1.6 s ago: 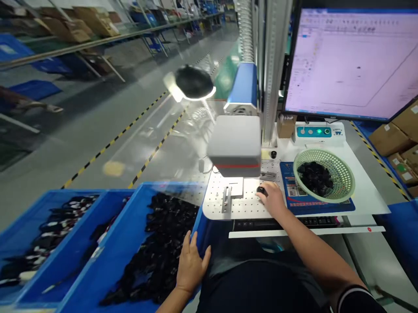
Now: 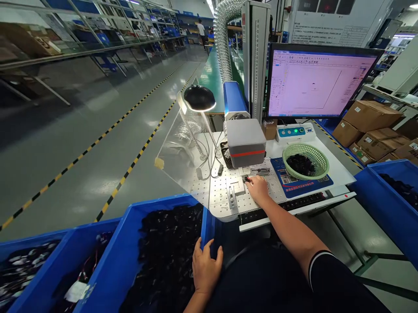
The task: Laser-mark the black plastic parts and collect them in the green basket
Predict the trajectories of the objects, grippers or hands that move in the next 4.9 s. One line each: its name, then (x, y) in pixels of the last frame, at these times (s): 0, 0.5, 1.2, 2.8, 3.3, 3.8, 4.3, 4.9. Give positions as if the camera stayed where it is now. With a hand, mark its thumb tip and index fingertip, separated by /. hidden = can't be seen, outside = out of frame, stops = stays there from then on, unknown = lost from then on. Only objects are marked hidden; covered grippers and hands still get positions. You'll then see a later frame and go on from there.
left hand: (219, 247)/(214, 242) (210, 241)/(199, 241) (214, 239)/(202, 242) unknown
right hand: (247, 183)/(248, 182) (253, 185)/(252, 184) (265, 189)/(261, 185) (267, 188)/(265, 185) (249, 183)/(250, 182) (248, 182)/(248, 180) (262, 211)/(258, 208) (272, 221)/(268, 218)

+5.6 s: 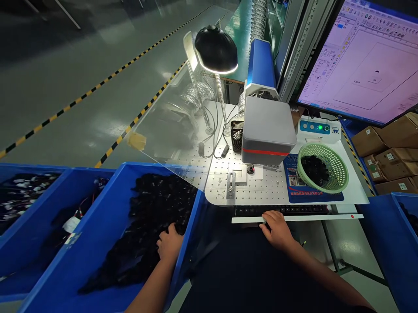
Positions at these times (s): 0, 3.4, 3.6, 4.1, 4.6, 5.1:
small round black plastic part: (251, 170) (248, 243) (239, 224) (258, 179) (258, 178) (257, 173)
oblong black plastic part with light markings: hidden hidden (233, 241) (200, 232) (189, 232) (190, 232)
right hand: (262, 224)/(259, 218) (231, 258)/(222, 246) (244, 228)/(238, 226) (258, 172)/(258, 175) (262, 178)/(257, 175) (256, 174)/(255, 171)

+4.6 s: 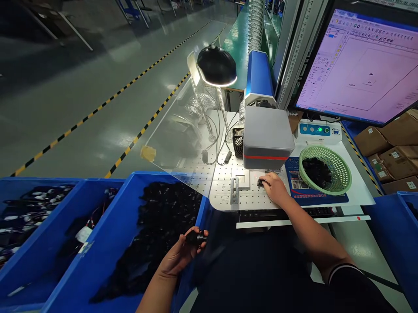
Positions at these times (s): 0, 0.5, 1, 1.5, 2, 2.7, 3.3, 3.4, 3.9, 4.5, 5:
small round black plastic part: (261, 183) (260, 177) (256, 176) (256, 174) (256, 175) (255, 174) stops
left hand: (183, 233)/(198, 232) (183, 237)/(197, 232) (184, 237)/(198, 233) (185, 237)/(199, 233) (185, 236)/(198, 232) (184, 236)/(199, 231) (182, 235)/(198, 231) (182, 235)/(198, 231) (190, 235)/(202, 236) (170, 234)/(158, 235) (242, 255)/(243, 265)
right hand: (265, 182)/(259, 179) (259, 178)/(258, 175) (254, 178)/(254, 174) (254, 177)/(254, 175) (254, 177)/(254, 176) (254, 177)/(255, 172) (270, 227)/(266, 220) (267, 228)/(264, 221) (264, 237)/(260, 223) (259, 265)/(257, 239) outside/(240, 268)

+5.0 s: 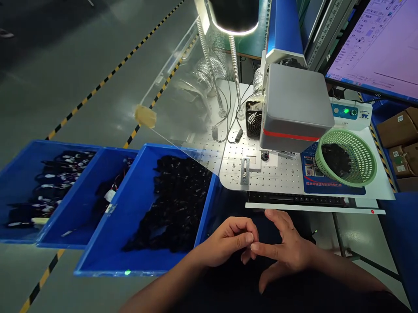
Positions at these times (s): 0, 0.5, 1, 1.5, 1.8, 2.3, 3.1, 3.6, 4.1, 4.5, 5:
left hand: (255, 238)/(254, 246) (253, 255)/(249, 254) (254, 255)/(251, 256) (256, 252)/(251, 255) (255, 253)/(252, 256) (257, 253)/(252, 257) (257, 248)/(253, 253) (259, 250)/(253, 254) (255, 249)/(252, 256) (261, 248)/(254, 253) (279, 213)/(290, 209)
right hand: (261, 292)/(251, 248) (263, 299)/(245, 259) outside/(244, 265) (268, 312)/(244, 264) outside/(244, 265) outside/(245, 265) outside/(244, 260) outside/(242, 265) outside/(242, 263) outside/(244, 264) (306, 205)/(305, 210)

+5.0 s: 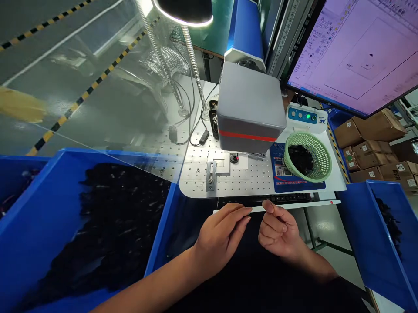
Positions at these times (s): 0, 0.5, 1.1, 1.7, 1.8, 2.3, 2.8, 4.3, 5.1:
left hand: (243, 219)/(253, 213) (257, 220)/(266, 213) (254, 218)/(261, 214) (252, 218)/(258, 217) (251, 218)/(257, 218) (250, 221)/(258, 221) (249, 221)/(257, 221) (251, 233)/(250, 240) (245, 236)/(246, 244)
right hand: (272, 206)/(271, 212) (268, 211)/(267, 217) (262, 206)/(261, 213) (260, 212)/(259, 217) (260, 212)/(259, 216) (257, 213)/(258, 221) (245, 225)/(252, 231) (255, 235)/(252, 241) (256, 235)/(253, 241)

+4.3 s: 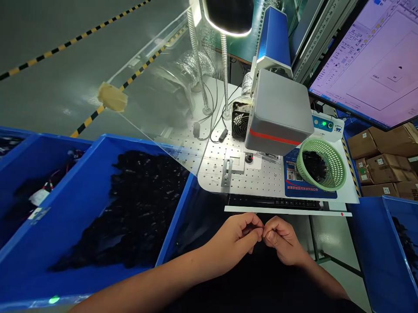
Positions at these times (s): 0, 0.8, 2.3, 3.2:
left hand: (264, 231)/(262, 238) (258, 233)/(259, 241) (272, 226)/(274, 234) (265, 223)/(268, 230)
right hand: (267, 234)/(263, 240) (267, 235)/(263, 240) (282, 228)/(277, 231) (277, 223)/(273, 228)

